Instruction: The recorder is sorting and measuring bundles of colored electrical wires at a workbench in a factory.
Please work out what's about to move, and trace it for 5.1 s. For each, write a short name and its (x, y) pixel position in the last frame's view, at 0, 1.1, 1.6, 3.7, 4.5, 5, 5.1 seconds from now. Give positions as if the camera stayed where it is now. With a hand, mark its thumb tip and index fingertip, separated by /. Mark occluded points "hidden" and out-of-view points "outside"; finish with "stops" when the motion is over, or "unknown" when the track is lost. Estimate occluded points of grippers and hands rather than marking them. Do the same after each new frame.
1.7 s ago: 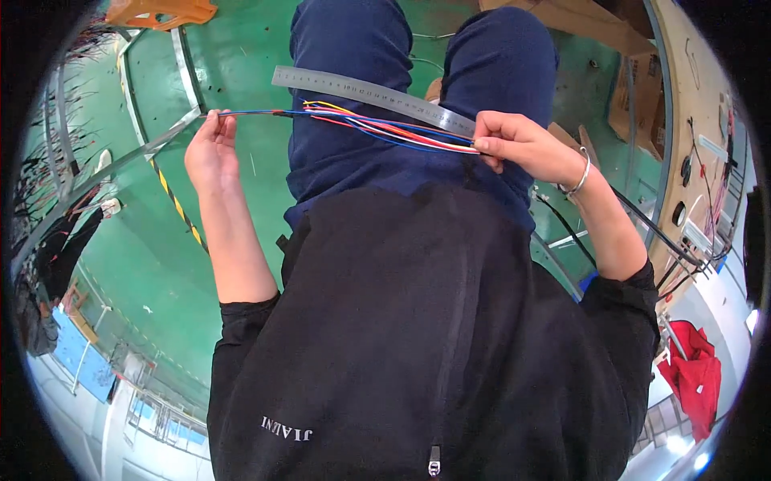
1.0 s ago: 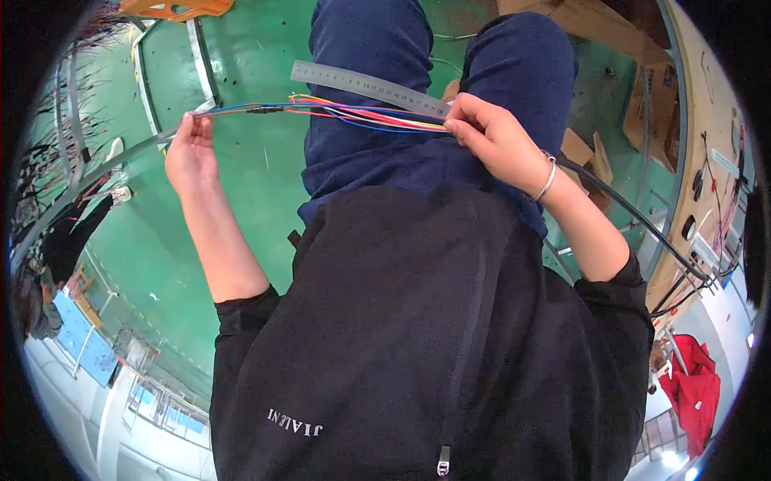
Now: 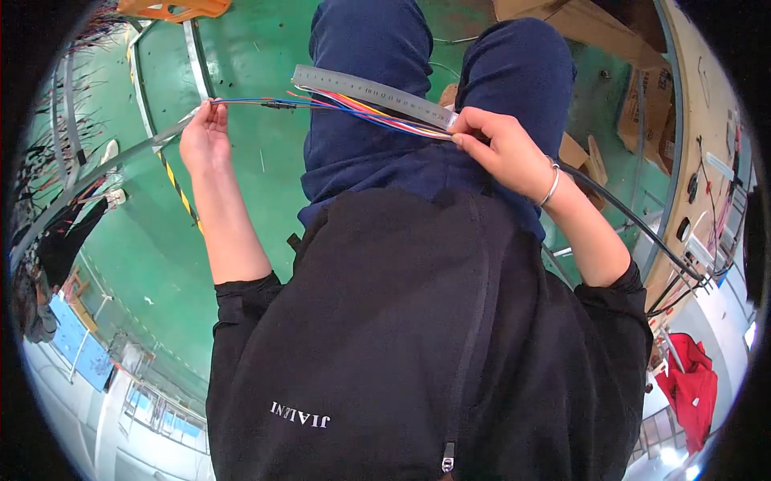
black cable harness with colored wires: (434, 132) (460, 142) (460, 150) (535, 171) (546, 171) stops
roll of black tape: (684, 228) (684, 228) (684, 228) (507, 162) (526, 201) stops
left hand: (204, 102)/(207, 99) (452, 148)/(456, 126) (441, 157)/(443, 144) (512, 192)/(496, 191) (522, 187)/(509, 200) (514, 188)/(499, 207) (523, 189)/(504, 209)
right hand: (459, 136)/(462, 135) (471, 143)/(473, 144) (474, 156)/(473, 156) (514, 197)/(501, 131) (548, 237)/(510, 160) (540, 221)/(508, 151) (541, 222)/(511, 153)

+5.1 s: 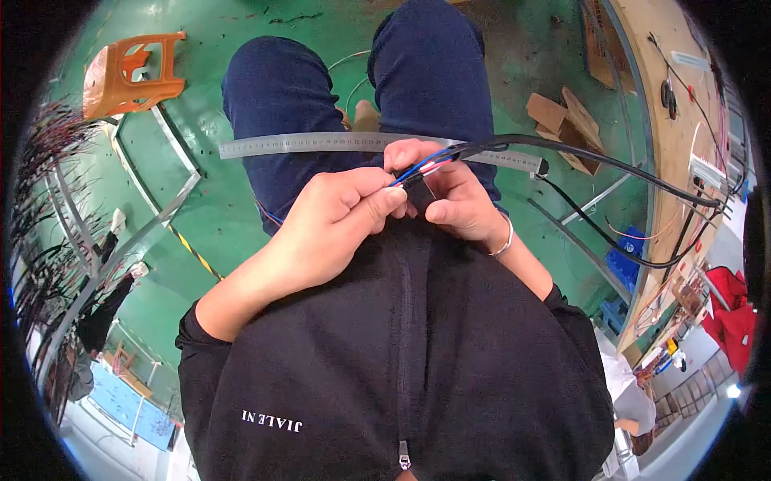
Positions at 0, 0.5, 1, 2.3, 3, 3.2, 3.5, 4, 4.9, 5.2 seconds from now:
black cable harness with colored wires: (428, 161) (430, 150) (439, 144) (487, 122) (447, 145) (438, 142) (443, 148) (439, 120) (339, 137) (340, 132)
steel ruler: (378, 142) (378, 142) (378, 142) (378, 142) (378, 142) (378, 142) (378, 142) (378, 142) (334, 140) (336, 141)
roll of black tape: (418, 194) (423, 185) (425, 188) (419, 152) (421, 185) (428, 192) (440, 202) (537, 121) (637, 40) (637, 40)
left hand: (402, 191)/(399, 215) (399, 178)/(403, 199) (396, 172)/(395, 159) (397, 175)/(400, 162) (407, 163)/(396, 172) (397, 159)/(380, 164) (398, 161)/(386, 161) (387, 133)/(398, 147) (207, 162)/(214, 151) (227, 148)/(235, 135)
right hand: (434, 218)/(395, 156) (432, 206)/(394, 154) (425, 201)/(411, 165) (464, 152)/(412, 137) (420, 154)/(398, 149) (416, 156)/(397, 166) (433, 163)/(417, 187) (640, 28)/(655, 26) (360, 144)/(361, 135) (370, 132)/(353, 124)

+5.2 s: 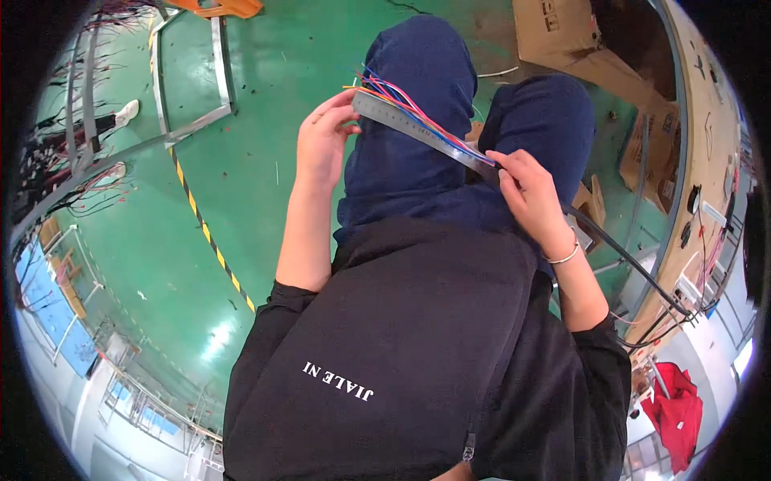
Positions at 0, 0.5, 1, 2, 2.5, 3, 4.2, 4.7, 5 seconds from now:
black cable harness with colored wires: (477, 155) (477, 152) (478, 153) (482, 152) (488, 157) (493, 162) (501, 167) stops
steel ruler: (467, 160) (470, 158) (473, 162) (476, 165) (478, 165) (481, 168) (483, 174) (478, 175) (475, 174)
left hand: (346, 101)/(355, 92) (344, 77)/(360, 79) (352, 52)/(346, 62) (329, 96)/(341, 96) (339, 95)/(348, 94) (337, 94)/(347, 96) (340, 99)/(344, 98) (334, 96)/(336, 96) (331, 96)/(333, 96)
right hand: (505, 171)/(493, 156) (510, 176)/(495, 157) (512, 175)/(497, 155) (506, 173)/(506, 163) (511, 178)/(513, 173) (512, 181)/(517, 176) stops

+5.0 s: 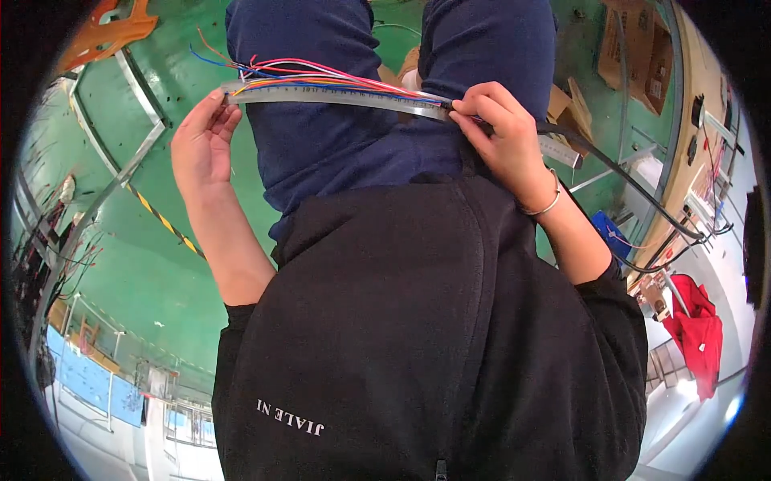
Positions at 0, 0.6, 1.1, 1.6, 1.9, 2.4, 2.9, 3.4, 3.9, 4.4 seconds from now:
black cable harness with colored wires: (434, 101) (432, 101) (427, 100) (416, 93) (408, 94) (401, 97) (391, 97) (390, 97) (508, 120) (561, 168)
left hand: (212, 96)/(218, 93) (211, 95)/(218, 93) (206, 96)/(212, 91) (196, 97)/(204, 92) (189, 101)/(199, 95) (183, 99)/(192, 92) (193, 96)/(204, 92) (194, 99)/(206, 95) (480, 125)/(498, 100) (544, 188)/(522, 189)
right hand: (460, 115)/(465, 107) (459, 115)/(463, 108) (455, 115)/(458, 108) (444, 110)/(446, 99) (433, 108)/(435, 98) (428, 110)/(430, 100) (433, 107)/(434, 99) (435, 106)/(435, 98) (511, 136)/(526, 116) (569, 189)/(578, 167)

